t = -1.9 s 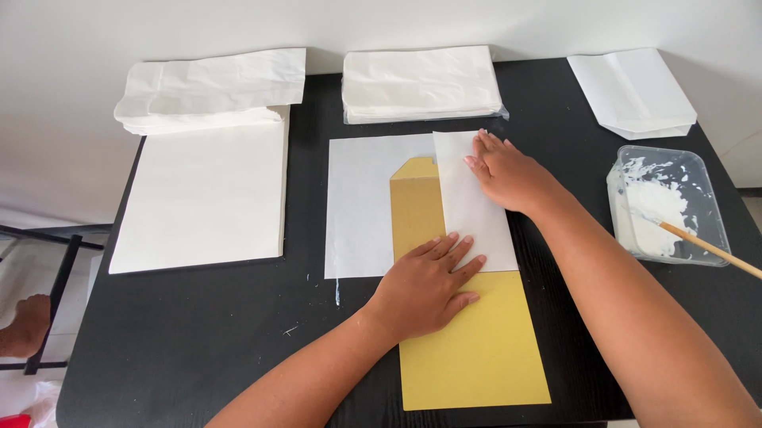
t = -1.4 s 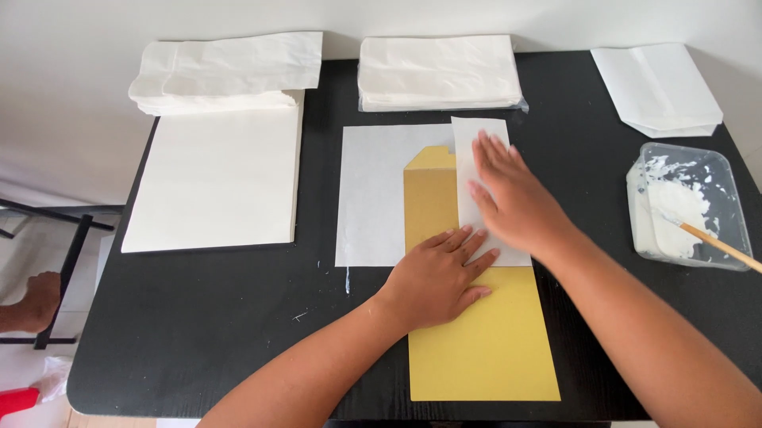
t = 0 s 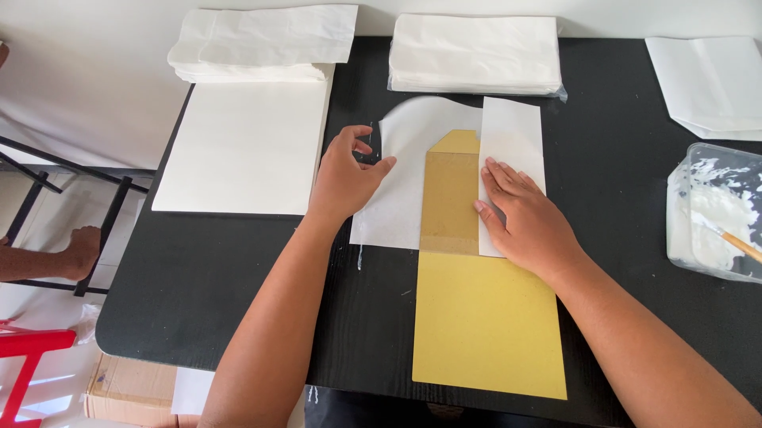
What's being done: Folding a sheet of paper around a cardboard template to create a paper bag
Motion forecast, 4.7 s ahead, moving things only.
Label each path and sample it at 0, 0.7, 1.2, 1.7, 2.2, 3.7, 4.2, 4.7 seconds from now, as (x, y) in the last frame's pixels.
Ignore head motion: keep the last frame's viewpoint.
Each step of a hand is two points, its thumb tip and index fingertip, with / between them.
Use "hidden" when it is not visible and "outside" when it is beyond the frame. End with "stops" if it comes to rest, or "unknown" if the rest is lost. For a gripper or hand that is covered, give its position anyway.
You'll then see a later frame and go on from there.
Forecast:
white paper sheet: (450, 176) (467, 175) (485, 178) (491, 179) (491, 181) (459, 178) (458, 178) (464, 176)
left hand: (388, 164)/(365, 133) (414, 155)/(433, 138) (453, 171)/(475, 157) (466, 155)/(479, 150) (477, 170)/(487, 148) (399, 134)/(373, 122) (396, 137)/(384, 103) (433, 141)/(409, 102)
right hand: (476, 204)/(480, 174) (487, 197)/(481, 173) (499, 201)/(485, 175) stops

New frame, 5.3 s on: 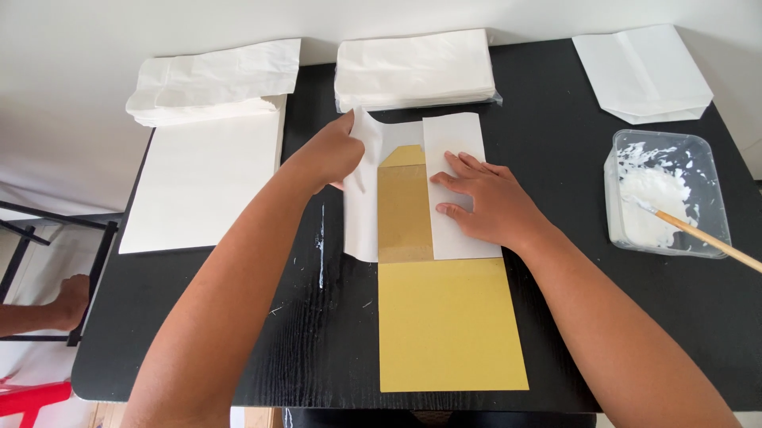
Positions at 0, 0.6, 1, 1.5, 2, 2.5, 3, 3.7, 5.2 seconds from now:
left hand: (376, 154)/(362, 114) (373, 152)/(384, 101) (358, 128)/(358, 111) (357, 140)/(321, 92) (339, 134)/(321, 106) (372, 122)/(383, 101) (352, 98)/(359, 110) (374, 209)/(385, 171) (472, 314)/(453, 250)

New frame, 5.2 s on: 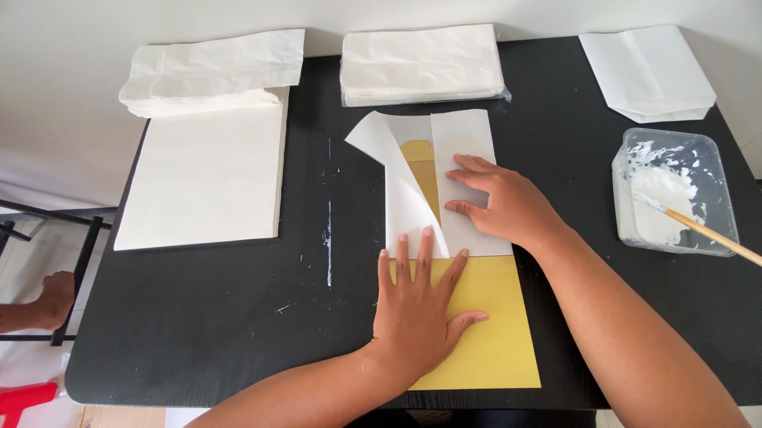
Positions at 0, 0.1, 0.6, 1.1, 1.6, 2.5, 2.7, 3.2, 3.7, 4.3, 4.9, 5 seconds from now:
white paper sheet: (442, 184) (443, 184) (440, 185) (436, 185) (429, 185) (412, 186) (412, 185) (416, 186) stops
left hand: (486, 314)/(466, 249) (489, 315)/(466, 250) (489, 317)/(464, 248) (489, 319)/(464, 248) (488, 318)/(474, 245) (337, 129)/(307, 135) (352, 136)/(330, 125) (378, 146)/(378, 136) (356, 122)/(370, 70) (376, 142)/(358, 114) (357, 141)/(363, 109) (359, 141)/(366, 104)
right hand: (449, 206)/(447, 175) (449, 206)/(447, 175) (459, 191)/(444, 174) (368, 145)/(399, 117) (371, 145)/(389, 120) (435, 163)/(432, 142) (435, 163)/(433, 143) (438, 165)/(433, 143) (437, 164)/(434, 145) (436, 162)/(422, 153) stops

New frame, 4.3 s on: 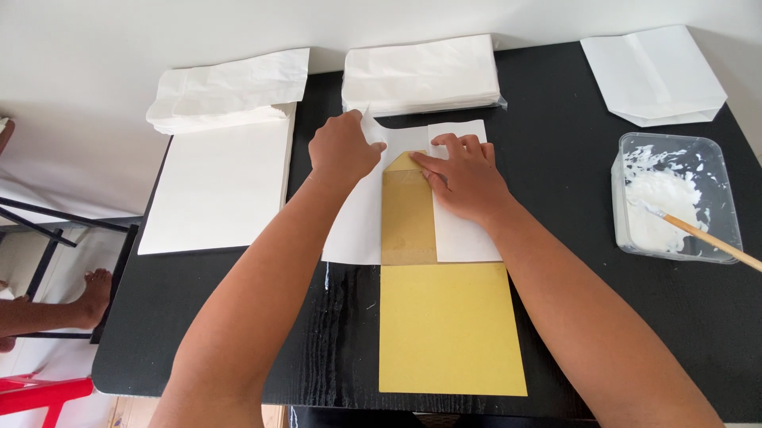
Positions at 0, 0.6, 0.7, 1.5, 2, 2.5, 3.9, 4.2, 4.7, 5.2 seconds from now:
white paper sheet: (413, 190) (418, 191) (416, 191) (423, 192) (434, 194) (437, 191) stops
left hand: (372, 151)/(355, 125) (355, 150)/(360, 120) (356, 150)/(363, 115) (380, 145)/(379, 125) (404, 119)/(404, 124) (385, 194)/(393, 173) (439, 151)/(422, 130) (424, 143)/(415, 128) (398, 191)/(390, 179) (432, 262)/(418, 215)
right hand: (428, 170)/(415, 161) (426, 171)/(415, 162) (426, 171)/(414, 162) (427, 171)/(415, 163) (429, 176)/(430, 178) (428, 168)/(421, 158) (451, 150)/(437, 126) (430, 162)/(433, 124) (430, 155)/(437, 127) (434, 161)/(440, 122)

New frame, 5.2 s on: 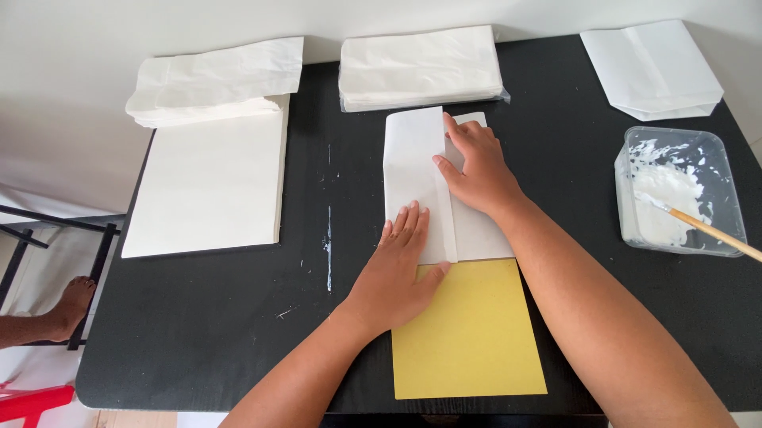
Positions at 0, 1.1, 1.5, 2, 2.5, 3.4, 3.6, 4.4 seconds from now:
left hand: (443, 263)/(426, 214) (482, 292)/(438, 220) (482, 293)/(438, 218) (480, 299)/(444, 217) (474, 264)/(450, 198) (421, 135)/(414, 106) (431, 214)/(419, 178) (465, 256)/(443, 209)
right hand: (439, 158)/(445, 117) (467, 165)/(460, 140) (468, 262)/(480, 213) (463, 270)/(459, 224) (464, 267)/(450, 235) (460, 273)/(449, 235) (462, 271)/(449, 234) (391, 174)/(380, 154)

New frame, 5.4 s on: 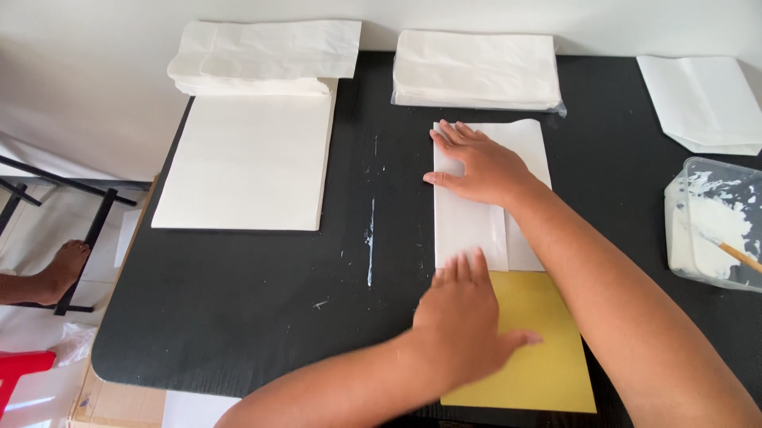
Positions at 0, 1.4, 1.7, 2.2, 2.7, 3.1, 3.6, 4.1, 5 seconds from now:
left hand: (539, 328)/(479, 246) (516, 296)/(476, 238) (514, 297)/(484, 233) (450, 248)/(463, 225) (430, 223)/(443, 207) (447, 173)/(439, 144) (478, 226)/(464, 186) (491, 142)/(462, 100) (503, 225)/(498, 182)
right hand: (430, 172)/(433, 130) (441, 208)/(426, 185) (429, 151)/(430, 131) (474, 179)/(460, 149) (443, 294)/(441, 258) (442, 298)/(442, 260) (442, 300)/(449, 270) (439, 302)/(443, 251) (529, 201)/(523, 170)

